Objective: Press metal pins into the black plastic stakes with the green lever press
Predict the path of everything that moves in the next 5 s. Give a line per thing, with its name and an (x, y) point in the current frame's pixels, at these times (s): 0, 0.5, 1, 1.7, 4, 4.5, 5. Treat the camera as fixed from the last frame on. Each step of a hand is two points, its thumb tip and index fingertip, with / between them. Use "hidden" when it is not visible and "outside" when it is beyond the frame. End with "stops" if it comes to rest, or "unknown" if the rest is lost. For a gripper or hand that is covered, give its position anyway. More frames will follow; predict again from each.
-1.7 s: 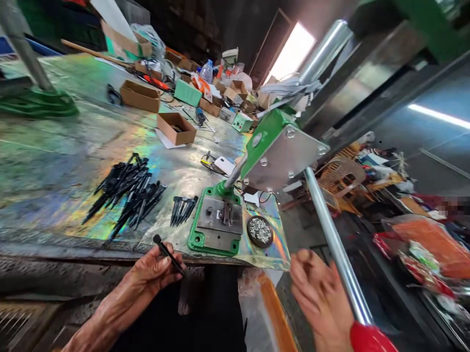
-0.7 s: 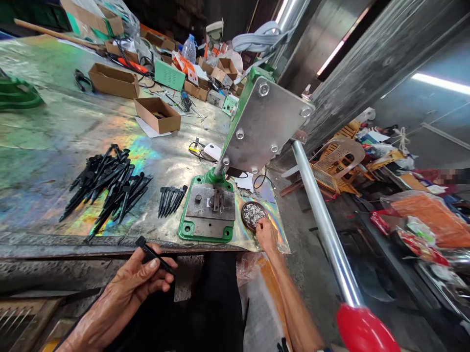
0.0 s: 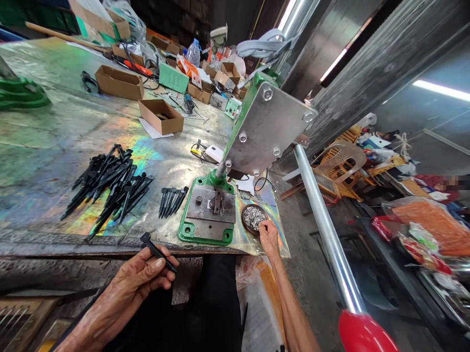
steel press lever with red knob: (332, 243) (332, 243) (332, 243) (332, 243) hidden hidden (266, 212)
black plastic stake: (159, 254) (188, 227) (182, 231) (175, 230) (213, 194) (221, 192) (228, 190)
left hand: (168, 260)/(167, 254) (197, 230)/(194, 227) (189, 234)/(187, 231) (184, 236)/(186, 233) (213, 197)/(216, 200) (215, 200)/(221, 199) (214, 204)/(221, 200)
right hand: (258, 220)/(258, 222) (229, 236)/(228, 243) (203, 249)/(204, 257) (197, 250)/(201, 258) unknown

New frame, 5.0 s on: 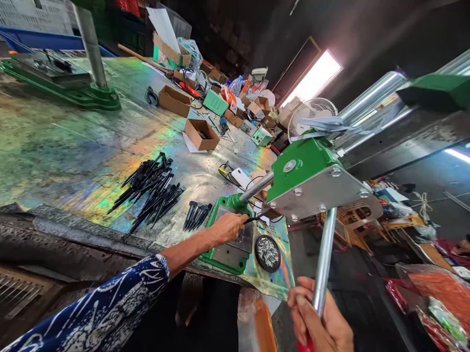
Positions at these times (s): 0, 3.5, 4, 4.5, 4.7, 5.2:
steel press lever with red knob: (323, 269) hidden (376, 311) stops
black plastic stake: hidden hidden hidden (178, 216) (183, 225) (177, 227)
left hand: (238, 228)/(245, 225) (159, 215)/(162, 209) (158, 213)/(159, 210) (177, 225)/(175, 219) (183, 235)/(181, 229) (181, 238)/(179, 231)

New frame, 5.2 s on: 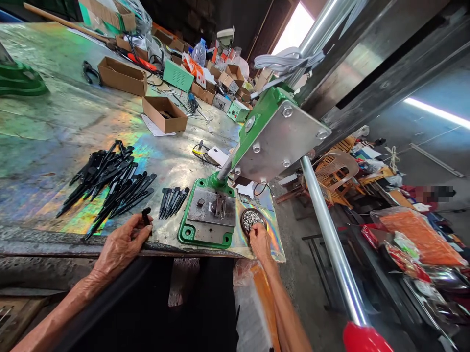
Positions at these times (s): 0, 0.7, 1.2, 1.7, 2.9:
black plastic stake: (146, 218) (192, 222) (201, 235) stops
left hand: (152, 228)/(151, 222) (198, 224)/(197, 221) (207, 240)/(207, 237) (208, 242)/(204, 235) (211, 241)/(211, 238)
right hand: (249, 227)/(251, 227) (233, 238)/(232, 243) (223, 250)/(221, 255) (221, 254)/(219, 254) (220, 250)/(222, 246)

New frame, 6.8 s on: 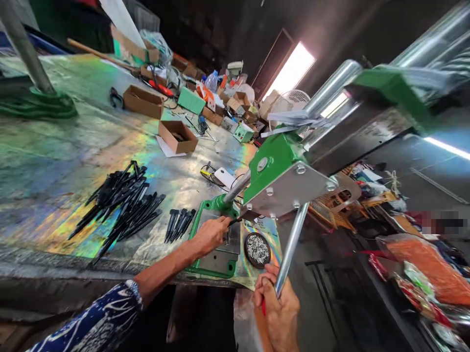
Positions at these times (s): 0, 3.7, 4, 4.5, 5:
steel press lever with red knob: (290, 251) (350, 299) stops
black plastic stake: hidden (153, 223) (147, 229) (145, 228) (156, 243)
left hand: (223, 229)/(230, 225) (155, 235)/(153, 230) (153, 239)/(151, 234) (153, 240)/(150, 236) (174, 249)/(166, 246)
right hand: (266, 272)/(266, 266) (256, 250)/(257, 250) (252, 248)/(254, 249) (253, 248)/(255, 249) (251, 255)/(248, 258)

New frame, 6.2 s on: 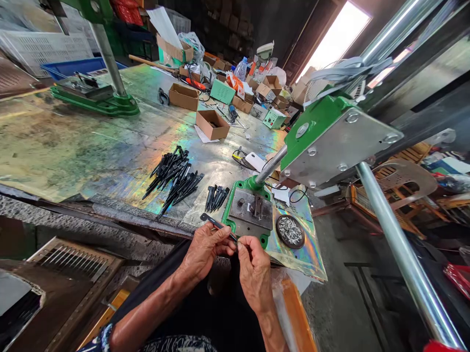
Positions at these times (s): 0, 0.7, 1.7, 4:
steel press lever with red knob: (405, 258) (405, 258) (405, 258) (356, 237)
black plastic stake: (219, 227) (226, 226) (249, 195) (270, 193)
left hand: (235, 228)/(228, 230) (243, 233)/(238, 232) (256, 203)/(254, 204) (260, 203)/(262, 202)
right hand: (241, 243)/(238, 248) (242, 243)/(241, 249) (320, 246)/(313, 236) (323, 261)/(318, 257)

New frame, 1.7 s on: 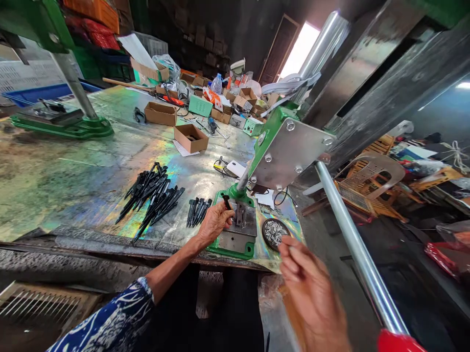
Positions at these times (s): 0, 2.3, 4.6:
steel press lever with red knob: (360, 252) (318, 236) hidden
black plastic stake: (228, 205) (250, 200) (184, 207)
left hand: (235, 212)/(233, 214) (241, 212)/(244, 210) (183, 217)/(183, 216)
right hand: (291, 249)/(286, 239) (294, 264)/(294, 261) unknown

